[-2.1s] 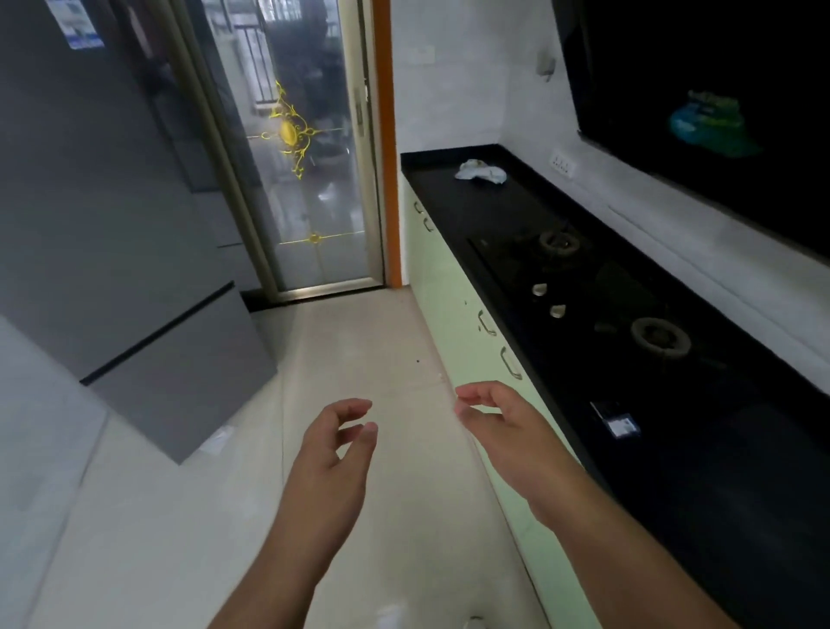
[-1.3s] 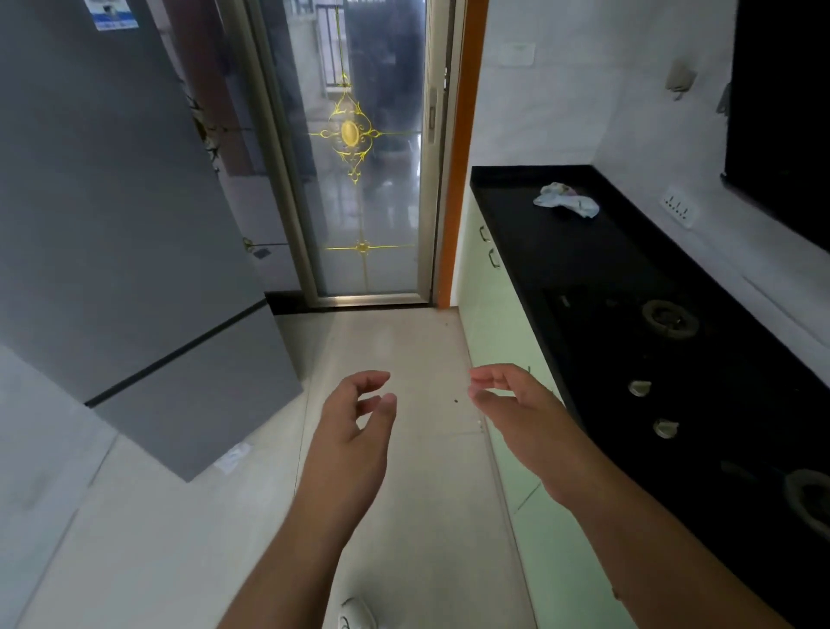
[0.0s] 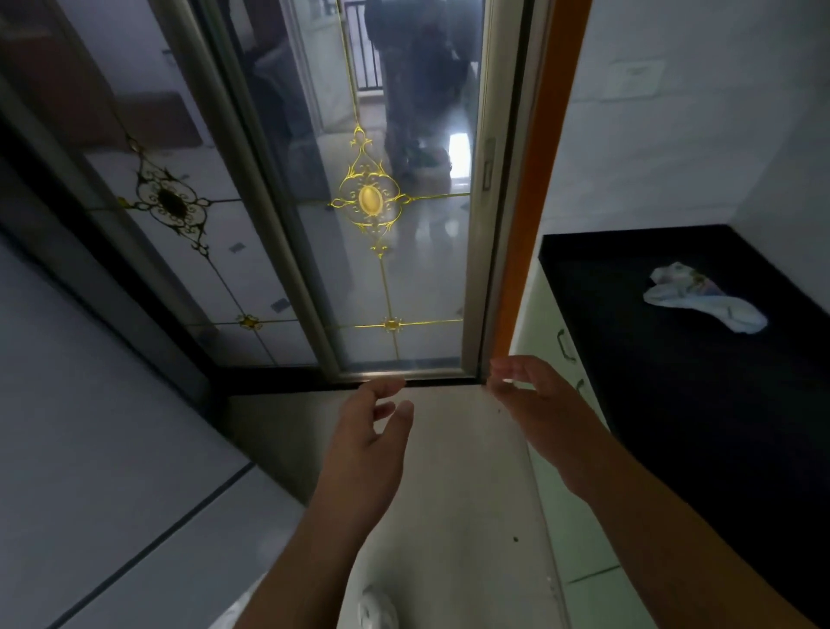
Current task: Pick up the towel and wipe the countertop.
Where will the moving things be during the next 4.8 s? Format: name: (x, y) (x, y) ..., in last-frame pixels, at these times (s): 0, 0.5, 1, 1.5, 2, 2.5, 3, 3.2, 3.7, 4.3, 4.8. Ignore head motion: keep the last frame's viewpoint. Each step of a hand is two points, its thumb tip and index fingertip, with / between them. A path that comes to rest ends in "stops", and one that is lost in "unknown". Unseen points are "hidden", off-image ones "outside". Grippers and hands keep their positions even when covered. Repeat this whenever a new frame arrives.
white cartoon-print towel: (702, 298) (702, 298) (702, 298) (702, 298) (697, 286) (648, 263) (699, 325) (655, 378) (549, 428) (439, 422) (382, 492)
left hand: (404, 398)/(404, 377) (432, 248)/(434, 239) (511, 214)/(515, 210) (573, 200)/(578, 195) (609, 198)/(617, 194) (665, 239)/(675, 237) (687, 264)/(718, 249) (692, 288)/(729, 284) (650, 372)/(678, 390) (541, 418)/(550, 442) (495, 475)/(503, 502)
right hand: (494, 374)/(491, 358) (513, 264)/(515, 257) (589, 253)/(596, 256) (628, 264)/(650, 262) (648, 266)/(655, 275) (678, 209)/(683, 200) (686, 286)/(712, 284) (676, 322)/(704, 331) (559, 401)/(556, 414) (446, 424)/(428, 428) (386, 492)/(363, 506)

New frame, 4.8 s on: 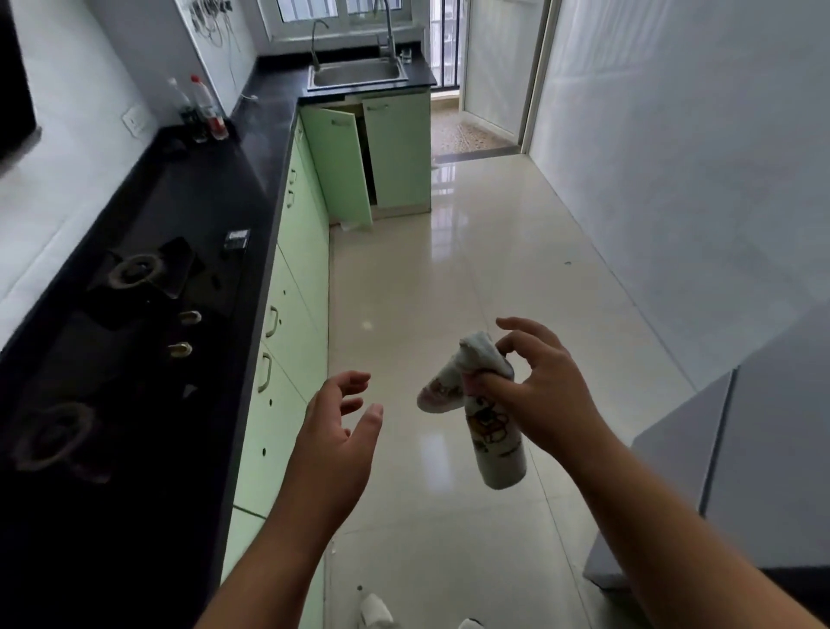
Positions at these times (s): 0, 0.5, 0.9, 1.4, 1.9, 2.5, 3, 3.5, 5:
white cartoon-print towel: (480, 402) (475, 324) (432, 266) (393, 229) (396, 165) (387, 126) (361, 97) (333, 78) (228, 104)
left hand: (374, 403)/(369, 374) (382, 307)/(379, 283) (352, 240)/(351, 221) (323, 206)/(322, 193) (336, 143)/(336, 134) (340, 113)/(339, 106) (321, 85)/(321, 79) (290, 68)/(287, 62) (214, 71)/(208, 69)
right hand: (472, 379)/(489, 365) (466, 301)/(479, 288) (424, 250)/(439, 240) (386, 213)/(396, 204) (387, 145)/(395, 137) (381, 107)/(389, 102) (356, 85)/(362, 78) (326, 67)/(328, 53) (214, 71)/(199, 65)

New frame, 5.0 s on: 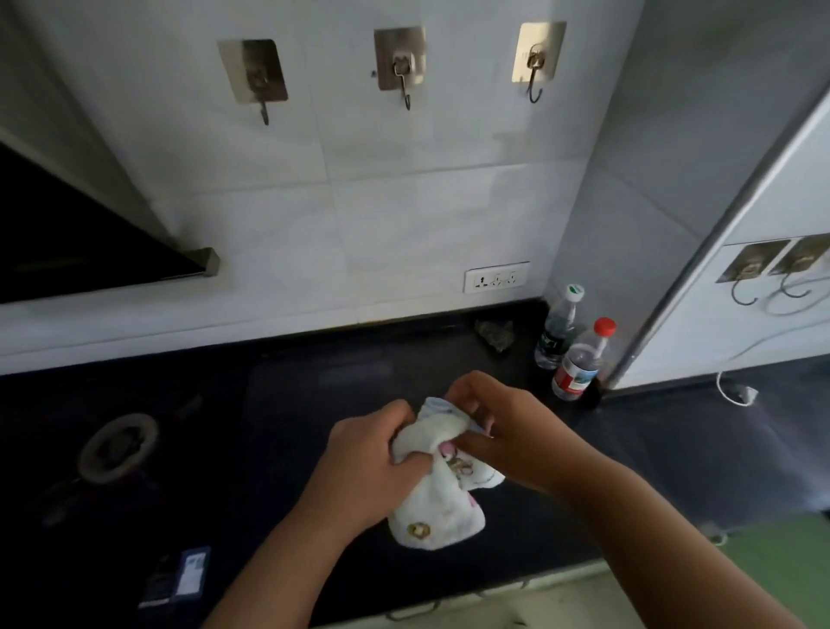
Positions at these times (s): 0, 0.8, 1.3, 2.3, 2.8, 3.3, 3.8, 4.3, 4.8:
white cartoon-print towel: (438, 477) (481, 467) (425, 398) (438, 457) (416, 466) (418, 457) (429, 425) (390, 386) (374, 439)
left hand: (428, 454)/(417, 443) (457, 442)/(465, 382) (345, 376)/(343, 374) (318, 410)/(332, 378) (380, 504)/(367, 468) (377, 454)/(369, 427) (360, 443)/(350, 418) (339, 410)/(333, 386) (357, 429)/(348, 406)
right hand: (445, 446)/(445, 405) (462, 390)/(460, 380) (480, 341)/(470, 338) (485, 374)/(478, 354) (453, 486)/(463, 450) (388, 461)/(402, 423) (406, 427)/(424, 392) (367, 386)/(382, 358) (356, 445)/(361, 412)

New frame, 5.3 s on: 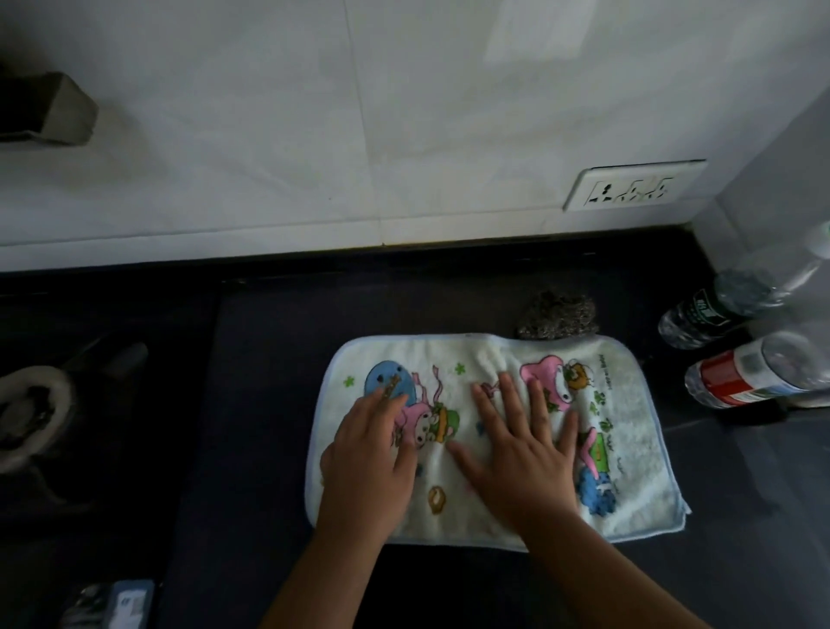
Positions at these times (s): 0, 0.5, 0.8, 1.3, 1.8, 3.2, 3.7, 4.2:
white cartoon-print towel: (490, 438) (486, 415) (479, 417) (458, 467) (456, 505) outside (557, 583) (563, 589)
steel wool scrubber: (558, 315) (558, 315) (577, 294) (605, 290) stops
left hand: (412, 429)/(401, 386) (419, 455)/(394, 402) (414, 464)/(386, 409) (407, 535)/(355, 459) (439, 463)/(430, 400) (467, 596)/(405, 381) (229, 525)/(135, 414) (270, 499)/(312, 461)
right hand: (456, 438)/(484, 376) (474, 397)/(492, 352) (521, 328)/(552, 304) (526, 373)/(552, 331) (529, 421)/(515, 407) (793, 552)/(814, 397) outside outside

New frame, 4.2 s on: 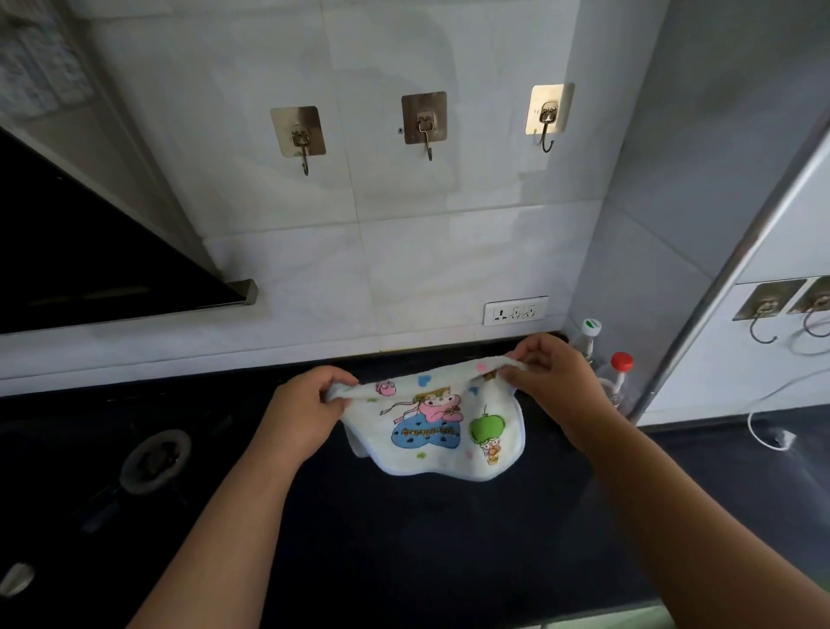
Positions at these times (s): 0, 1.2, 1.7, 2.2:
white cartoon-print towel: (432, 418) (433, 460) (436, 485) (439, 477)
left hand: (343, 400)/(357, 382) (369, 489)/(379, 477) (366, 466)/(367, 447) (364, 453)/(363, 430)
right hand: (501, 373)/(511, 359) (504, 468)/(490, 457) (503, 454)/(493, 432) (440, 488)/(435, 469)

